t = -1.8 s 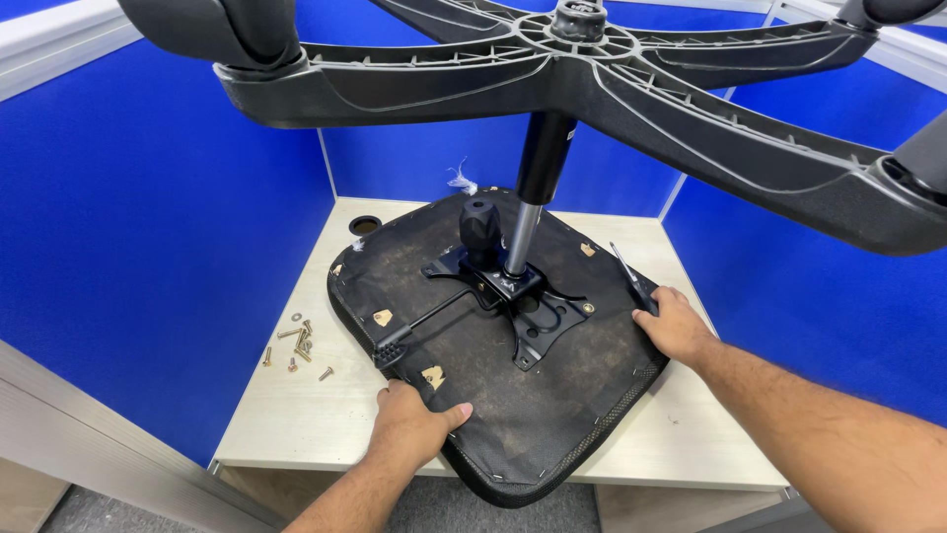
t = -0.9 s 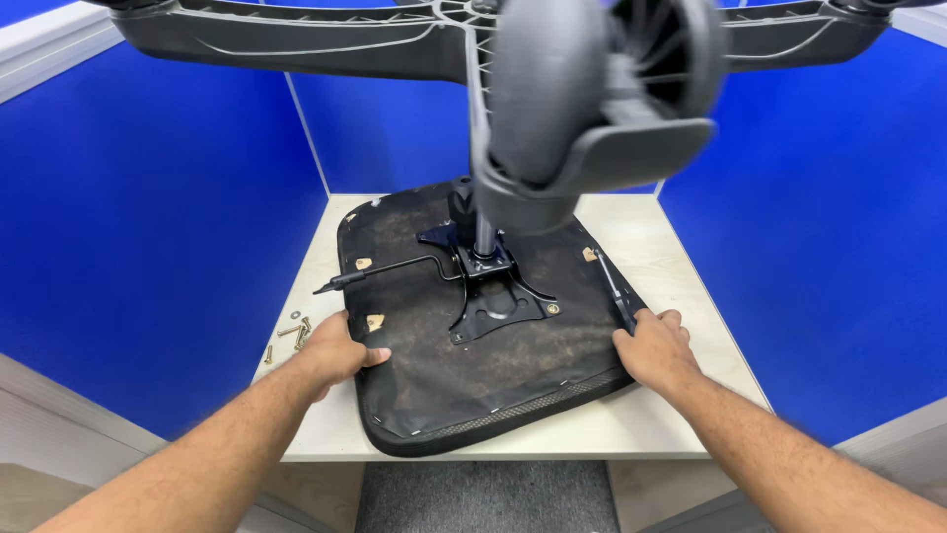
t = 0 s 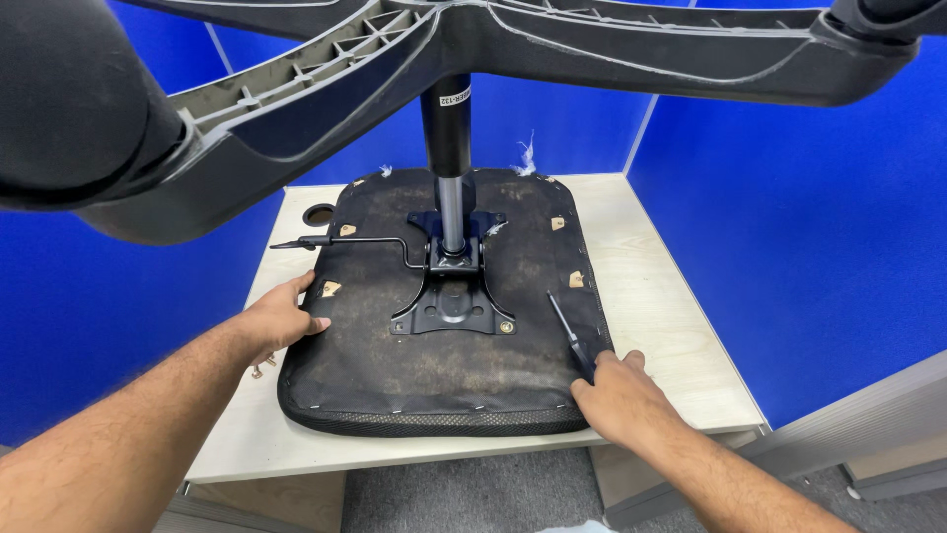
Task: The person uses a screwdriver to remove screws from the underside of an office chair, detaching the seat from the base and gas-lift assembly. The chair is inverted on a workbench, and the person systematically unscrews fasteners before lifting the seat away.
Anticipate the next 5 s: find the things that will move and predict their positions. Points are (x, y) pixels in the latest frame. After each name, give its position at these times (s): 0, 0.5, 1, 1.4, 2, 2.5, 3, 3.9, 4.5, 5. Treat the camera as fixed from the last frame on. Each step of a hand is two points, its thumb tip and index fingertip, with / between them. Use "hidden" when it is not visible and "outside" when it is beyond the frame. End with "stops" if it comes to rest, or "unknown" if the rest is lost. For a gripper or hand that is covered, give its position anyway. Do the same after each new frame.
black-handled screwdriver: (576, 346) (601, 348) (583, 296) (575, 306) (563, 316) (594, 337) (581, 313) (560, 305) (545, 280) (543, 277)
left hand: (332, 320)/(314, 271) (334, 316)/(325, 272) (407, 308)/(405, 306) (403, 310)/(403, 313) (391, 301)/(385, 301) (373, 336)/(395, 324) (377, 342)/(395, 309) (438, 338)/(448, 320) stops
right hand: (583, 384)/(605, 375) (605, 384)/(619, 385) (580, 332)/(594, 336) (567, 334)/(575, 344) (564, 345)/(569, 350) (606, 360)/(601, 367) (599, 319)/(608, 311) (574, 308)/(583, 288) (566, 277)/(561, 255) (558, 278)/(560, 254)

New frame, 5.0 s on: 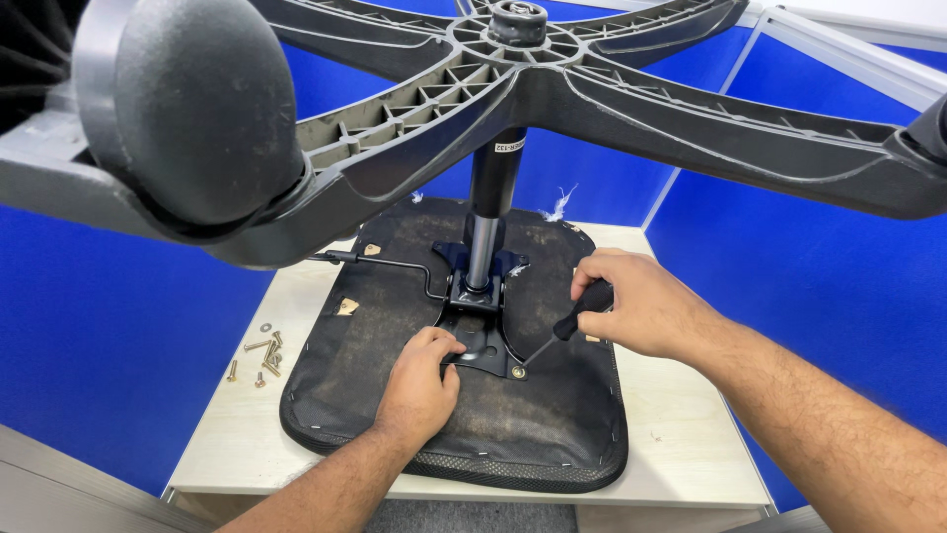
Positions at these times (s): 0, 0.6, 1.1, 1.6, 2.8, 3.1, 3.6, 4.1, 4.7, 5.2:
black-handled screwdriver: (567, 326) (556, 327) (536, 326) (545, 316) (542, 323) (539, 319) (537, 320) (546, 320) stops
right hand: (583, 328)/(586, 304) (571, 333)/(568, 307) (546, 332)/(544, 311) (558, 313)/(566, 293) (533, 323)/(526, 294) (534, 308)/(538, 289) (532, 339)/(517, 307) (551, 323)/(558, 301) (526, 300)/(563, 293) (526, 291)/(555, 288)

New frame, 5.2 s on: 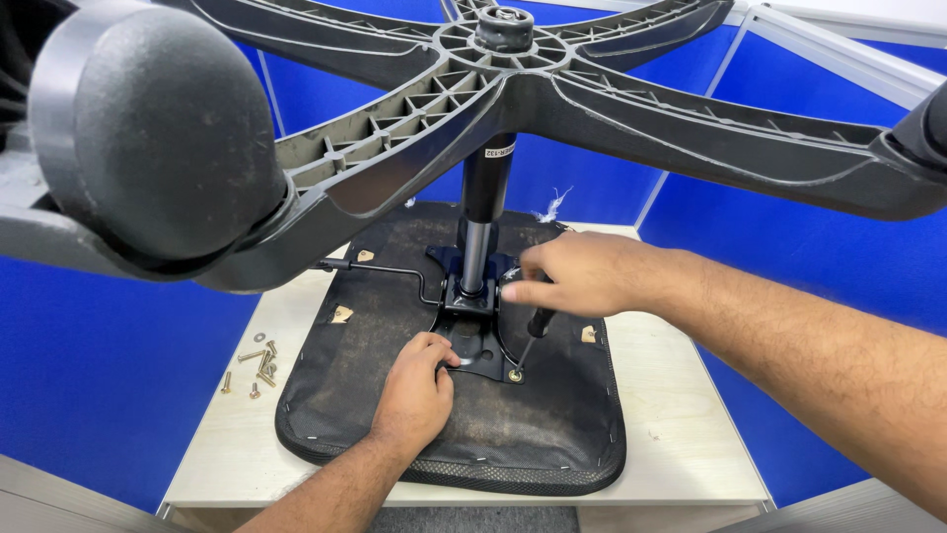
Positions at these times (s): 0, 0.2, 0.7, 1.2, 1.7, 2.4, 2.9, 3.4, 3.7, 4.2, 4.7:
right hand: (518, 293)/(546, 290) (530, 302)/(565, 299) (527, 330)/(518, 300) (541, 321)/(547, 305) (506, 283)/(533, 286) (521, 288)/(572, 301) (545, 326)/(533, 308) (527, 306)/(558, 299) (547, 321)/(537, 297) (526, 294)/(551, 297) (548, 331)/(528, 306)

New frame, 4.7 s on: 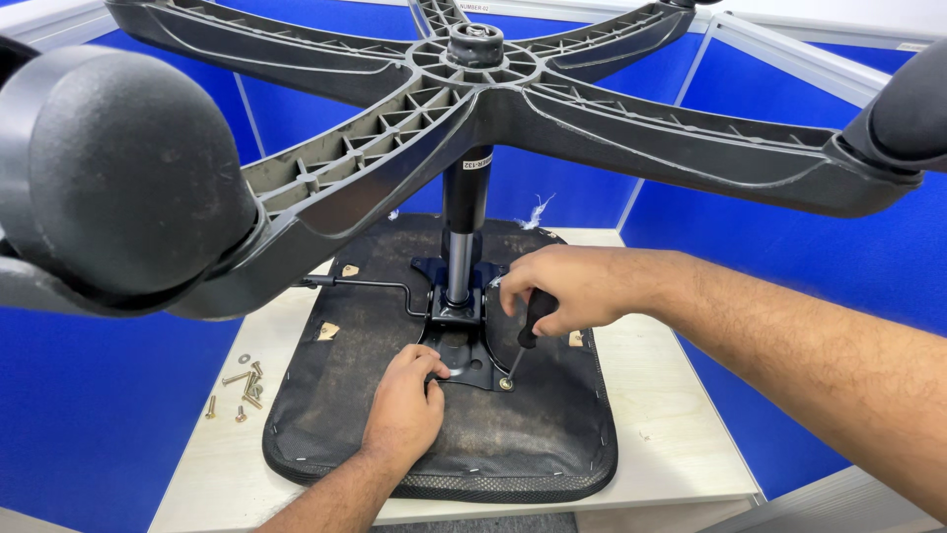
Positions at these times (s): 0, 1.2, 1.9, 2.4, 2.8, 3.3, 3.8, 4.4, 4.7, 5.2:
right hand: (534, 338)/(513, 314) (550, 325)/(547, 305) (522, 305)/(549, 308) (550, 338)/(520, 321) (532, 316)/(551, 311) (541, 339)/(508, 312) (536, 324)/(534, 307) (548, 331)/(516, 307) (532, 301)/(556, 305) (529, 285)/(569, 289)

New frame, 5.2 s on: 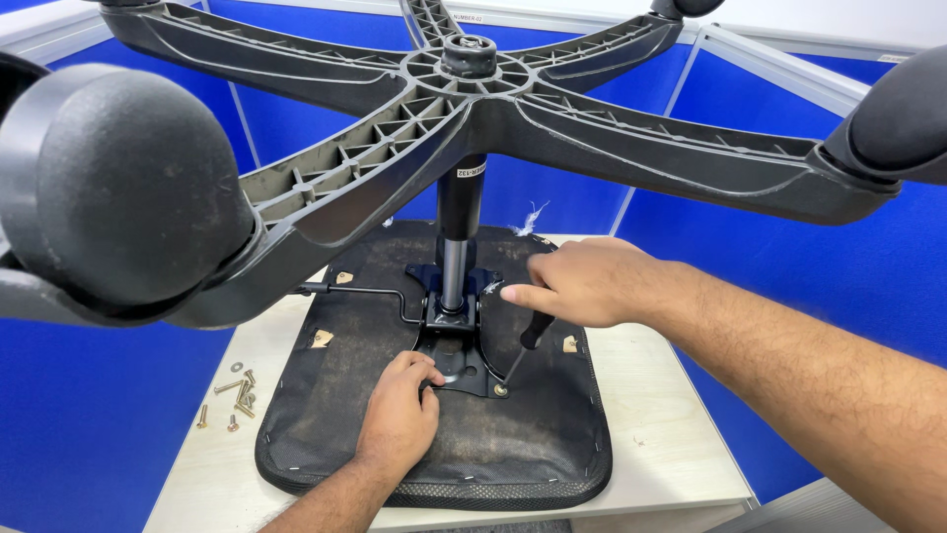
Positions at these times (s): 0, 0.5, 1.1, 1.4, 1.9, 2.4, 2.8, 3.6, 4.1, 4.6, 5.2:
right hand: (522, 293)/(562, 297) (546, 337)/(556, 312) (509, 301)/(559, 288) (531, 331)/(539, 302) (518, 310)/(564, 305) (524, 292)/(580, 304) (537, 340)/(540, 311) (538, 344)/(519, 322) (535, 323)/(543, 314) (517, 303)/(552, 306) (518, 343)/(504, 298)

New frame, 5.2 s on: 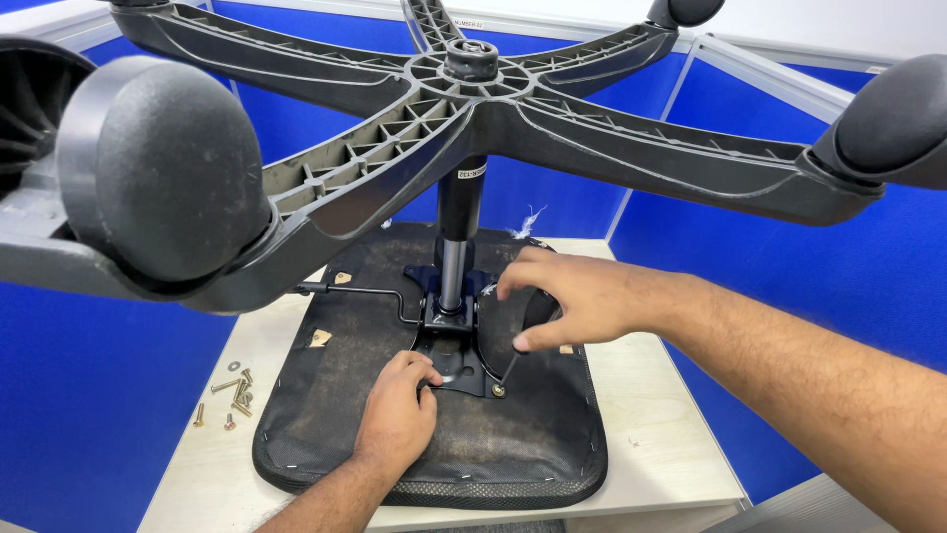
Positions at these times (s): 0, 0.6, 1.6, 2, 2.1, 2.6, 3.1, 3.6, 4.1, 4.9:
right hand: (516, 344)/(502, 300) (561, 333)/(529, 328) (514, 295)/(542, 289) (543, 327)/(532, 299) (551, 332)/(535, 307) (529, 318)/(529, 297) (517, 297)/(538, 299) (505, 319)/(501, 285) (529, 316)/(496, 277) (546, 333)/(511, 303)

